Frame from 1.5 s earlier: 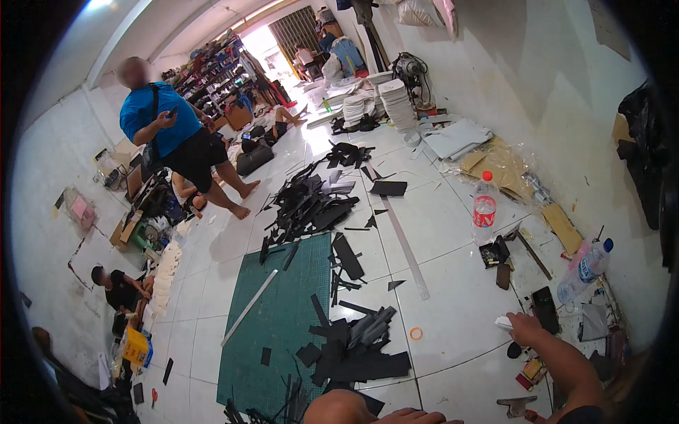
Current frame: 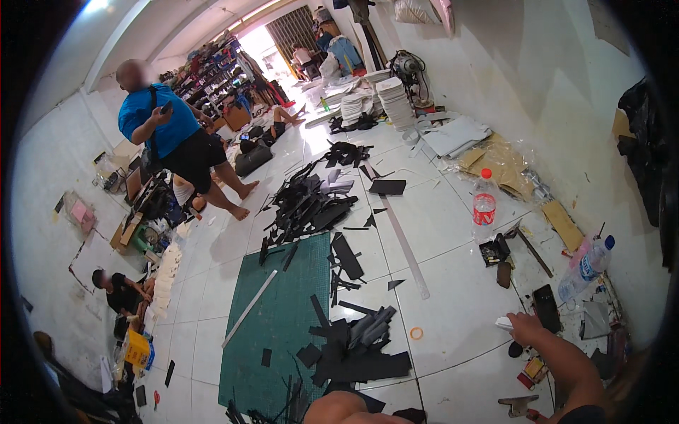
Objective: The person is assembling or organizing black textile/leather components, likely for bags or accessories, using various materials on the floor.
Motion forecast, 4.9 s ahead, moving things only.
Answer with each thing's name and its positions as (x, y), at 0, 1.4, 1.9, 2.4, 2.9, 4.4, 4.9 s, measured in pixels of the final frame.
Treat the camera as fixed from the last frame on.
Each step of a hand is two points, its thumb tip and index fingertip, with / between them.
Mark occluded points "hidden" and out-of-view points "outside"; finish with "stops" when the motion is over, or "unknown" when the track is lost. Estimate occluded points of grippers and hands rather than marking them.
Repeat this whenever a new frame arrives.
small white strip: (503, 324) (504, 327) (504, 328) (503, 327) (501, 326) (494, 336) (494, 336)

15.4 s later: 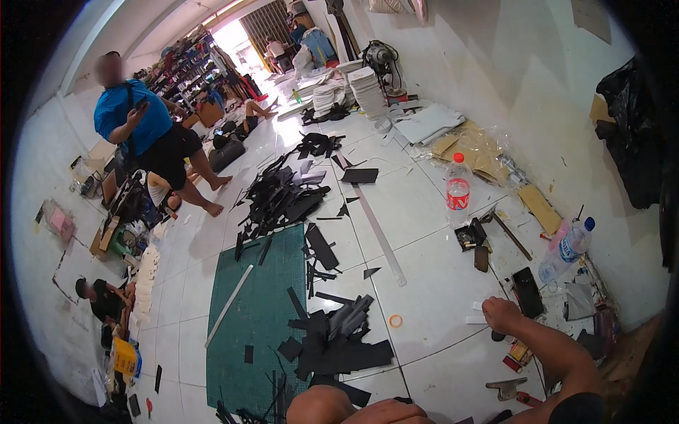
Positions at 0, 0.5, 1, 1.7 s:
left hand: outside outside outside (331, 368)/(327, 357)

